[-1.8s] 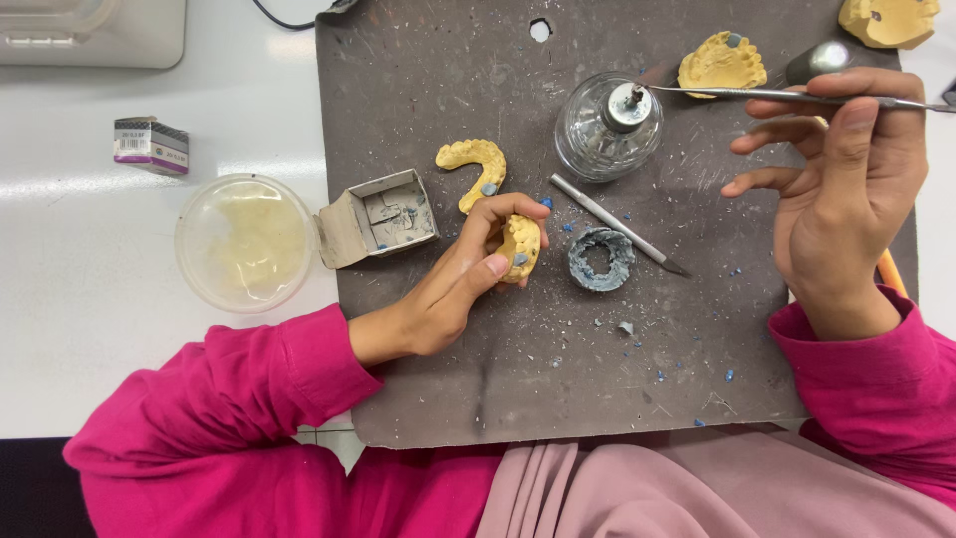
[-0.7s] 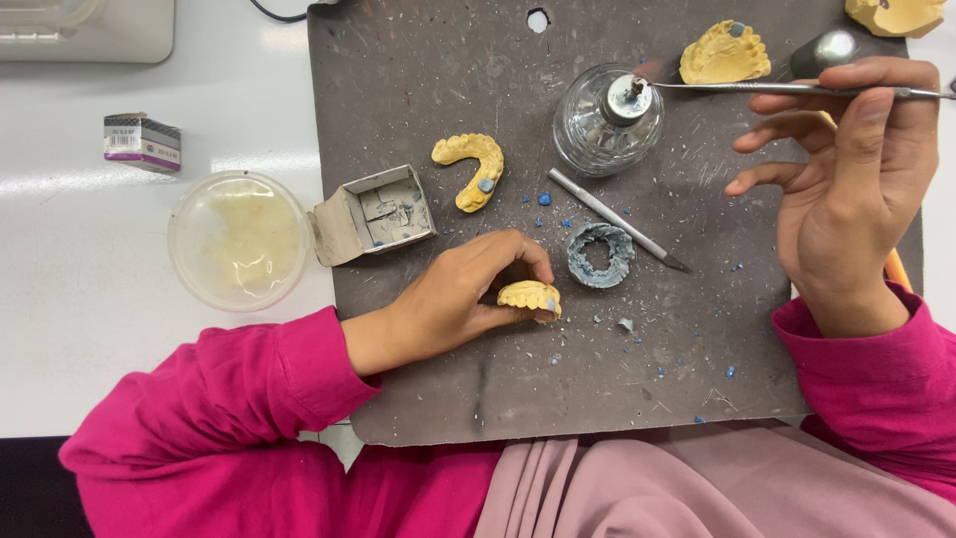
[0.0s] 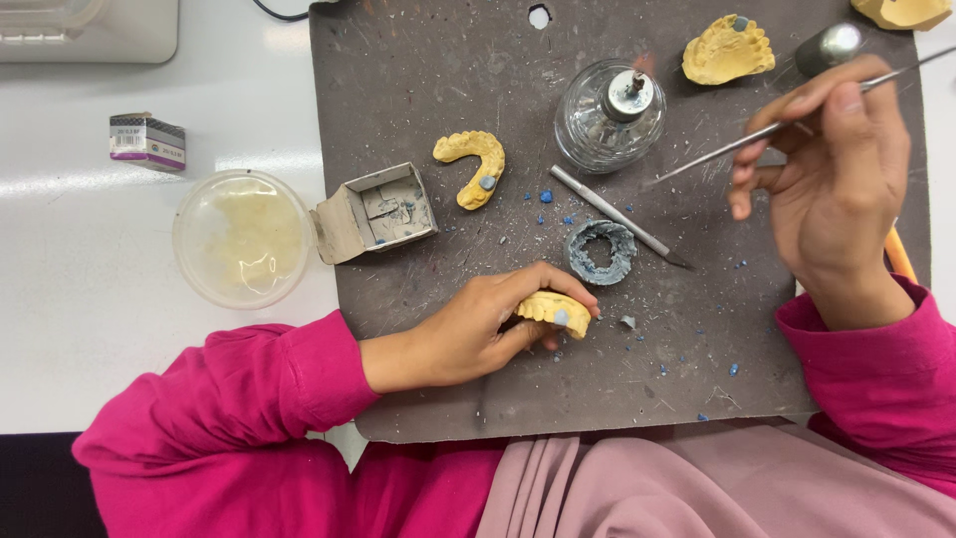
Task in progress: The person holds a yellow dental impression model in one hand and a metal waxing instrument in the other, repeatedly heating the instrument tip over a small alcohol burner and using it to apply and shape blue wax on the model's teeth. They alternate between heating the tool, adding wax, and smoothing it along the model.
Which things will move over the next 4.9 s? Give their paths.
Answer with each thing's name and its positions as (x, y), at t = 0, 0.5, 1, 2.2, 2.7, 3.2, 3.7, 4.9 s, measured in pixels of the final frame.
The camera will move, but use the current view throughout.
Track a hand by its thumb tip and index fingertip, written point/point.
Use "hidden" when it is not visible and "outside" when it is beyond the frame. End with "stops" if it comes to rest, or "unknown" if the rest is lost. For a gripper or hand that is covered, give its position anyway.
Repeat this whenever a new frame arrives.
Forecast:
double-ended metal waxing instrument: (799, 117) (721, 140) (762, 140) (718, 238) (720, 237) (720, 238) (718, 237) (790, 148)
right hand: (849, 99)/(805, 136) (740, 113)/(712, 143) (797, 110)/(761, 159) (745, 229)/(700, 238) (746, 226)/(707, 236) (743, 226)/(700, 236) (745, 227)/(702, 236) (864, 135)/(817, 155)

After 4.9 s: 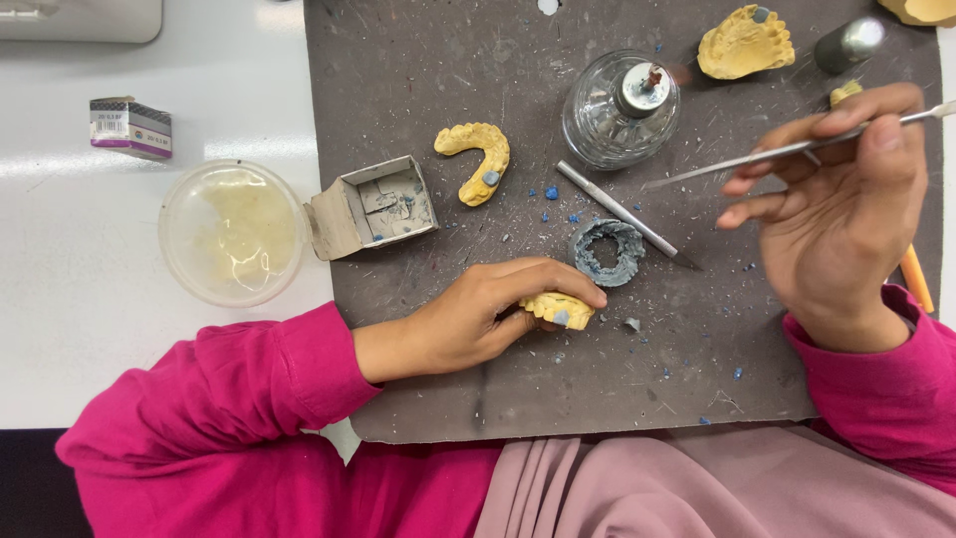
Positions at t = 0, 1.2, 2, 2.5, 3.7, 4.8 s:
double-ended metal waxing instrument: (804, 146) (812, 88) (801, 92) (798, 93) (763, 133) (766, 162)
left hand: (541, 316)/(594, 297) (533, 318)/(600, 295) (563, 315)/(589, 289) (557, 314)/(579, 288) (562, 305)/(590, 303) (562, 304)/(589, 301)
right hand: (882, 136)/(831, 155) (861, 101)/(827, 105) (853, 99)/(813, 109) (849, 99)/(809, 109) (800, 100)/(764, 151) (806, 129)/(766, 178)

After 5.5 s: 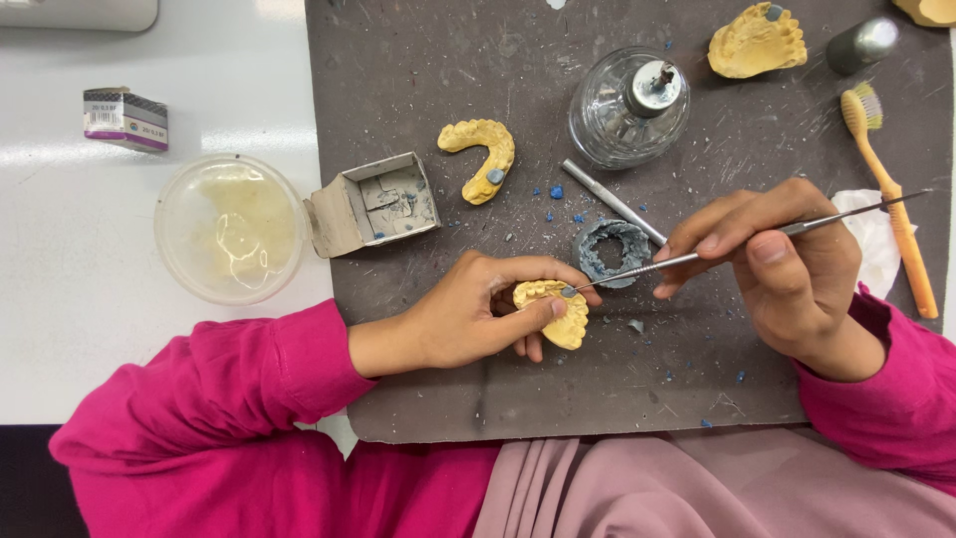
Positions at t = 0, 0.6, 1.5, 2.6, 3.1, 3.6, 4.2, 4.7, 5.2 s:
double-ended metal waxing instrument: (754, 241) (747, 248) (782, 227) (779, 251) (783, 259) (827, 258) (828, 128) (824, 129) (818, 130)
right hand: (767, 234)/(724, 234) (762, 244)/(722, 239) (828, 208)/(785, 213) (763, 297)/(735, 262) (784, 286)/(790, 225) (887, 212)/(818, 211) (878, 122)/(837, 135) (842, 121)/(825, 122) (837, 118)/(818, 121)

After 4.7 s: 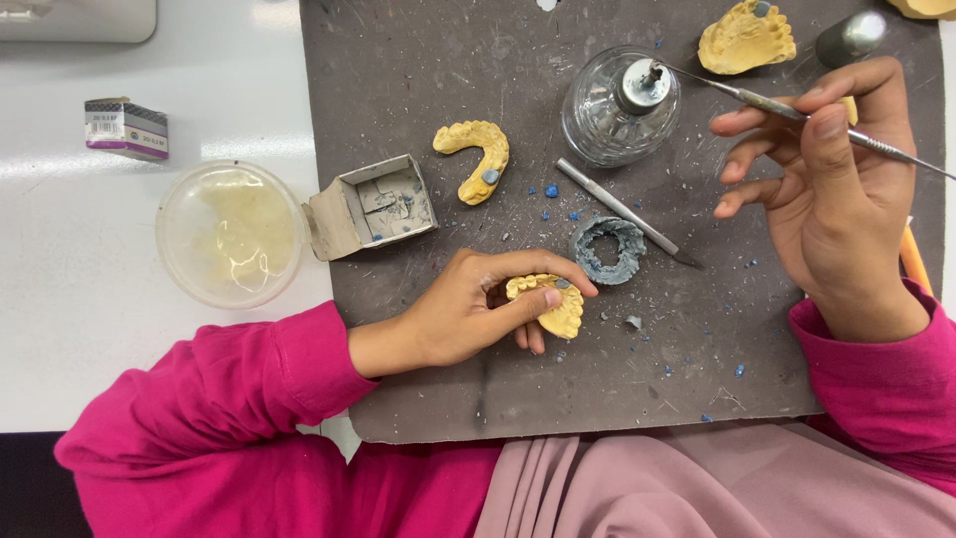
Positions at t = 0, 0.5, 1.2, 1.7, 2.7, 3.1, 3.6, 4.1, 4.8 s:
yellow dental model with blue wax tooth: (547, 303) (546, 304) (546, 299) (546, 298) (549, 307) (549, 295) (543, 291) (531, 271) (538, 265)
double-ended metal waxing instrument: (816, 123) (810, 124) (811, 121) (810, 120) (812, 119) (811, 119) (824, 119) (788, 139) (740, 138)
left hand: (561, 295)/(587, 295) (561, 296)/(589, 294) (561, 294)/(593, 276) (560, 293)/(591, 278) (564, 302)/(591, 286) (555, 314)/(597, 263) (559, 311)/(596, 263) (548, 278)/(574, 257) (546, 282)/(566, 240)
right hand: (834, 114)/(817, 115) (828, 111)/(810, 115) (831, 110)/(813, 127) (833, 107)/(814, 127) (833, 105)/(812, 128) (832, 104)/(813, 125) (848, 105)/(820, 131) (818, 111)/(783, 162) (744, 114)/(717, 146)

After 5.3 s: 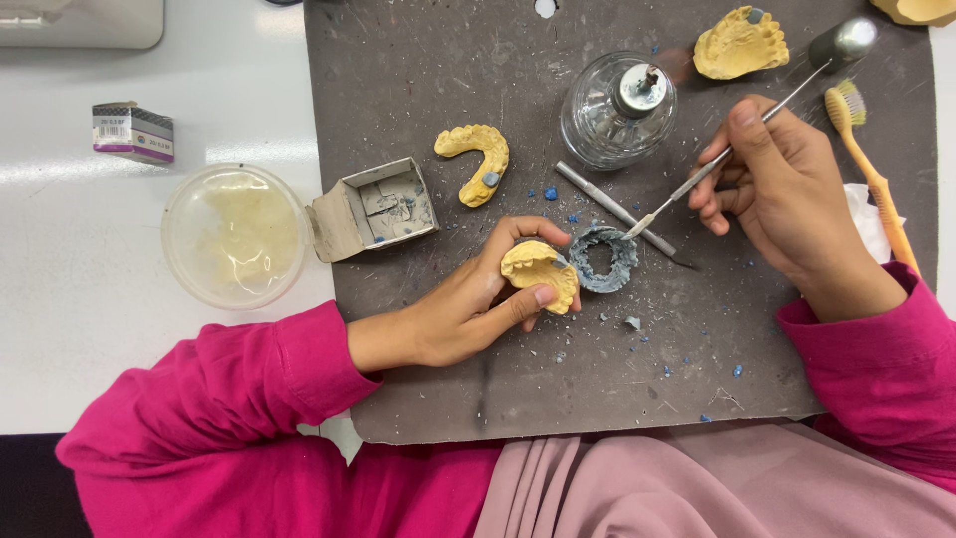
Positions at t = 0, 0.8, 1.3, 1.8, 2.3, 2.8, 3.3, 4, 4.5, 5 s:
double-ended metal waxing instrument: (727, 151) (748, 223) (743, 231) stops
right hand: (752, 108)/(718, 159) (748, 229)/(721, 229) (741, 238)/(718, 234) (742, 239)/(717, 237) (743, 234)/(717, 233) stops

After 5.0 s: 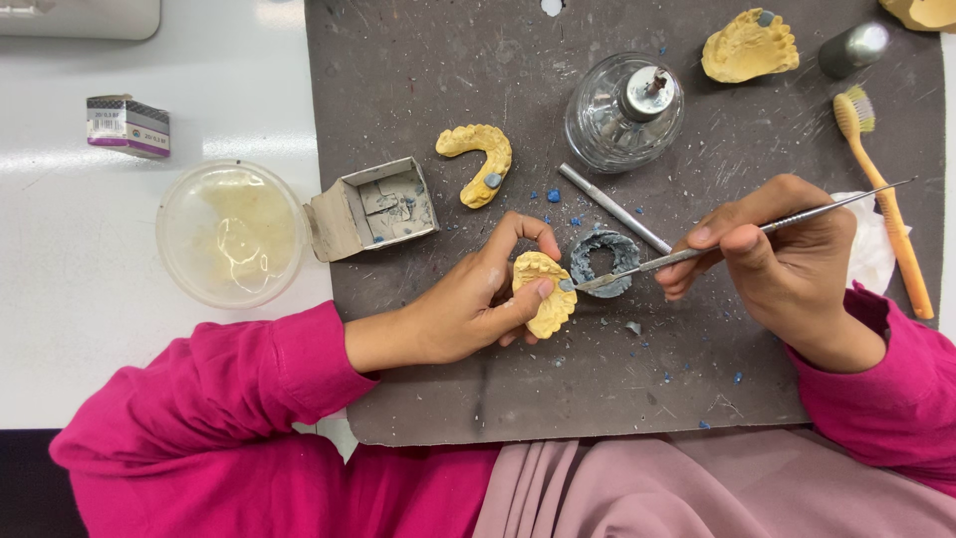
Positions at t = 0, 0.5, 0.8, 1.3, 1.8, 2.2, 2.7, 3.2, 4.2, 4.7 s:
yellow dental model with blue wax tooth: (544, 293) (546, 295) (546, 295) (546, 294) (546, 294) (545, 296) (546, 295) (543, 280) (543, 311) (537, 257)
double-ended metal waxing instrument: (744, 235) (747, 234) (747, 234) (745, 236) (747, 233) (746, 232) (746, 235) (794, 198) (809, 175) (822, 111)
left hand: (552, 288)/(549, 259) (552, 289)/(549, 260) (552, 288)/(551, 261) (553, 289)/(549, 260) (553, 289)/(550, 260) (553, 291)/(550, 262) (553, 291)/(549, 261) (546, 279)/(543, 251) (534, 309)/(525, 289) (511, 285)/(560, 217)
right hand: (744, 239)/(721, 233) (746, 238)/(720, 232) (743, 238)/(720, 232) (744, 241)/(717, 236) (746, 238)/(718, 234) (748, 237)/(721, 229) (743, 241)/(718, 236) (858, 157)/(797, 211) (878, 135)/(822, 198) (873, 113)/(825, 132)

